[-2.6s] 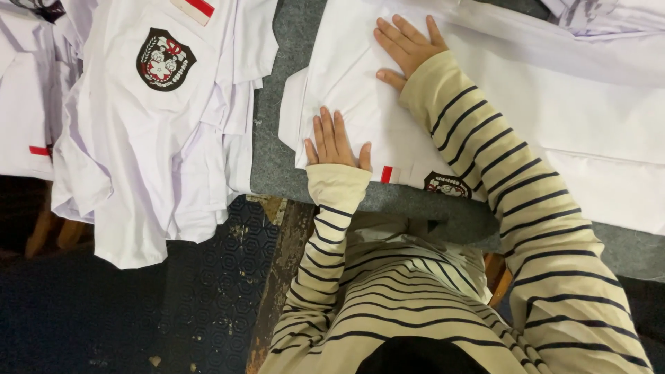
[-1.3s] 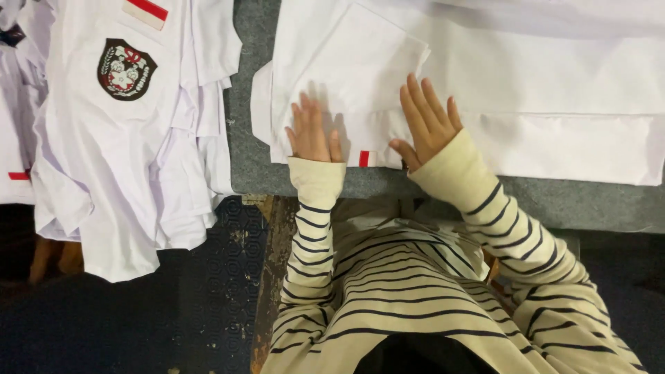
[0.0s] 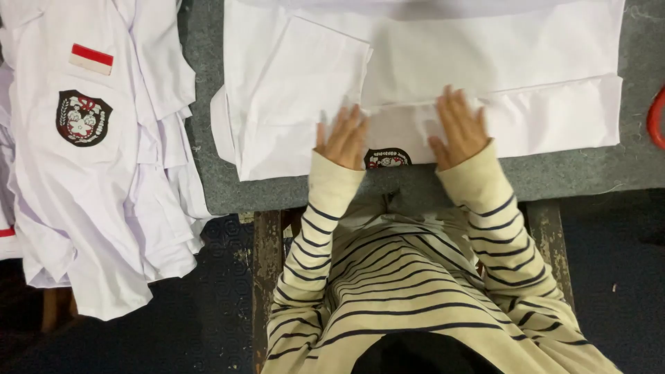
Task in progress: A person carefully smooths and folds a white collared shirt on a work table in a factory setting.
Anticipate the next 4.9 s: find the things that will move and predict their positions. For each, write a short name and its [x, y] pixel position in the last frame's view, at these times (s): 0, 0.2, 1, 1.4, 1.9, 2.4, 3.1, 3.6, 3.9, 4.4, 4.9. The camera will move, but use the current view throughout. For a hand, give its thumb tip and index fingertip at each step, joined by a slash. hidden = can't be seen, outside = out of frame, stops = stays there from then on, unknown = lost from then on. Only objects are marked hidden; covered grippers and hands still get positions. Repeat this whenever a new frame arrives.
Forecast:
left hand: [366, 143]/[366, 118] [393, 150]/[391, 117] [390, 149]/[390, 113] [391, 148]/[391, 112] [392, 148]/[392, 112] [398, 149]/[392, 114] [396, 149]/[391, 113] [291, 144]/[269, 116] [251, 152]/[238, 123] [213, 161]/[225, 127] [331, 116]/[346, 87]
right hand: [424, 139]/[434, 101] [384, 154]/[384, 117] [536, 106]/[555, 73] [551, 95]/[591, 65] [557, 90]/[606, 65] [430, 141]/[414, 97] [633, 81]/[627, 64] unknown

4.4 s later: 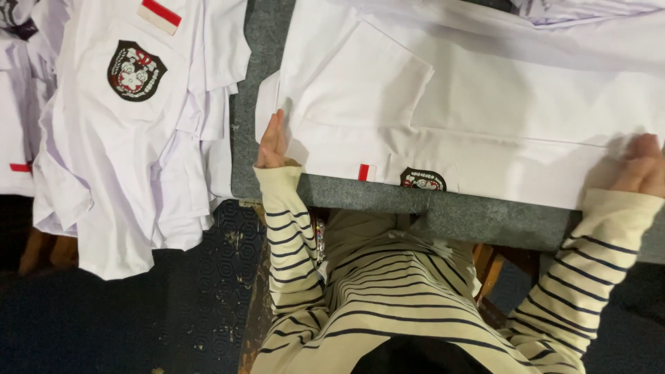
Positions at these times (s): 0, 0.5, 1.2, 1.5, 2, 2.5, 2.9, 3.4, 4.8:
white collared shirt: [473, 83] [476, 84] [483, 89] [482, 89] [495, 90] [481, 90] [482, 89] [467, 90] [490, 87]
left hand: [256, 145]/[272, 113] [382, 129]/[403, 103] [378, 129]/[401, 107] [376, 125]/[398, 105] [406, 111]/[412, 142] [417, 111]/[402, 139] [416, 110]/[408, 140] [373, 106]/[373, 135] [395, 106]/[395, 136]
right hand: [555, 158]/[588, 107] [462, 134]/[423, 103] outside/[663, 122] outside [571, 114]/[525, 147] [534, 104]/[507, 141] outside/[662, 162] [660, 147]/[645, 159] [445, 88]/[436, 123]

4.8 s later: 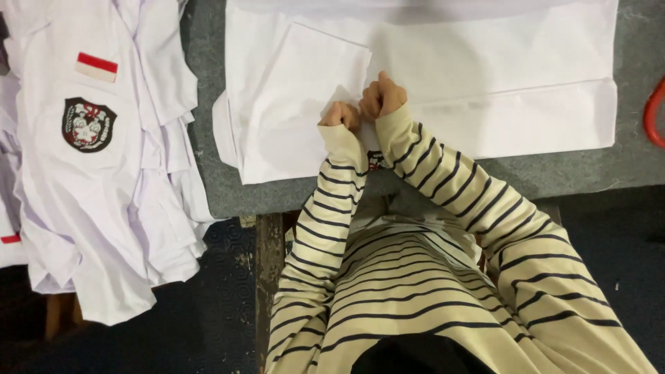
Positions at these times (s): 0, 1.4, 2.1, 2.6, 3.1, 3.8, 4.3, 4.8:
white collared shirt: [421, 58] [411, 62] [409, 55] [409, 50] [389, 57] [388, 61] [389, 60] [395, 61]
left hand: [336, 100]/[344, 128] [214, 140]/[234, 161] [256, 166]/[277, 192] [258, 134]/[284, 122] [257, 131]/[282, 122] [267, 114]/[253, 95] [257, 104]/[242, 87] [255, 100]/[249, 88]
right hand: [382, 70]/[382, 106] [612, 78]/[609, 87] [341, 45]/[351, 33] [323, 47]/[331, 33] [324, 147]/[312, 143] [326, 162]/[312, 146] [362, 107]/[357, 98] [359, 107]/[353, 103]

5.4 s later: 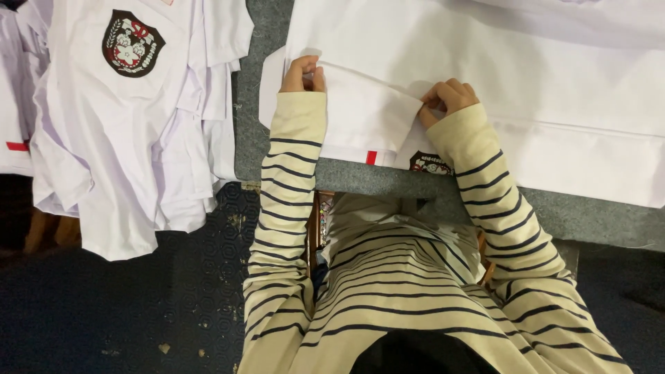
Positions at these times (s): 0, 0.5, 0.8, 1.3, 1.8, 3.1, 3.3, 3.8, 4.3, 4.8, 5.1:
white collared shirt: [482, 69] [482, 65] [483, 64] [481, 64] [487, 64] [496, 65] [495, 65] [502, 69] [500, 70] [509, 69] [508, 70]
left hand: [318, 71]/[316, 58] [337, 87]/[336, 65] [369, 115]/[368, 81] [344, 99]/[334, 62] [320, 87]/[312, 56] [372, 115]/[368, 79] stops
right hand: [423, 109]/[425, 109] [420, 98]/[422, 72] [373, 133]/[376, 97] [377, 137]/[390, 97] [380, 137]/[392, 96] [416, 144]/[430, 103] [442, 145]/[458, 105] [555, 141]/[591, 108] [614, 137]/outside [499, 118]/[478, 80] [585, 121]/[582, 79]

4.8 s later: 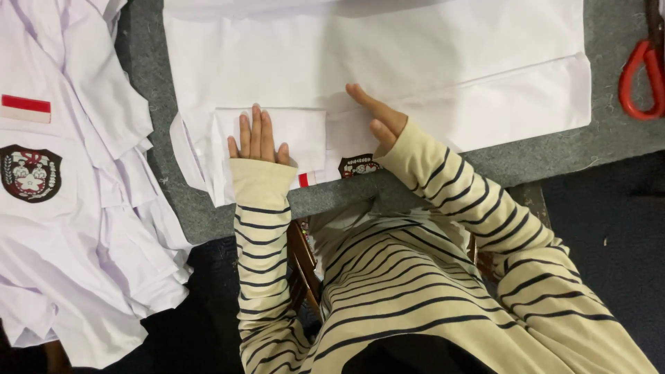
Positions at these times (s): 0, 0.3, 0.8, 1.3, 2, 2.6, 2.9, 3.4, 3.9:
left hand: [286, 144]/[265, 113] [282, 144]/[264, 113] [282, 145]/[263, 114] [282, 145]/[264, 115] [283, 146]/[265, 115] [286, 146]/[266, 116] [287, 146]/[266, 116] [283, 147]/[265, 116] [197, 166]/[188, 141]
right hand: [375, 119]/[354, 84] [458, 90]/[450, 45] [577, 68]/[590, 17] [436, 108]/[438, 97] [620, 40]/[606, 50] [457, 109]/[496, 60] [401, 164]/[397, 114] [526, 92]/[551, 57] [576, 93]/[572, 65]

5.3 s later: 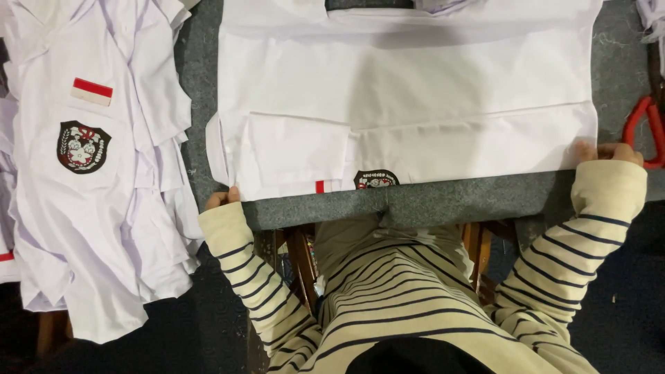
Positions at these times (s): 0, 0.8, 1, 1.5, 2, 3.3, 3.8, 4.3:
white collared shirt: [407, 85] [403, 112] [402, 114] [404, 111] [402, 108] [401, 108] [400, 106] [395, 108]
left hand: [233, 187]/[235, 201] [223, 210]/[224, 226] [232, 214]/[232, 227] [185, 143]/[187, 138] [224, 57]/[217, 62] [217, 53]/[218, 60] [225, 45]/[214, 35] [350, 39]/[346, 23]
right hand: [586, 140]/[598, 154] [592, 165]/[604, 175] [585, 173]/[602, 179] [620, 39]/[642, 26] outside outside outside outside

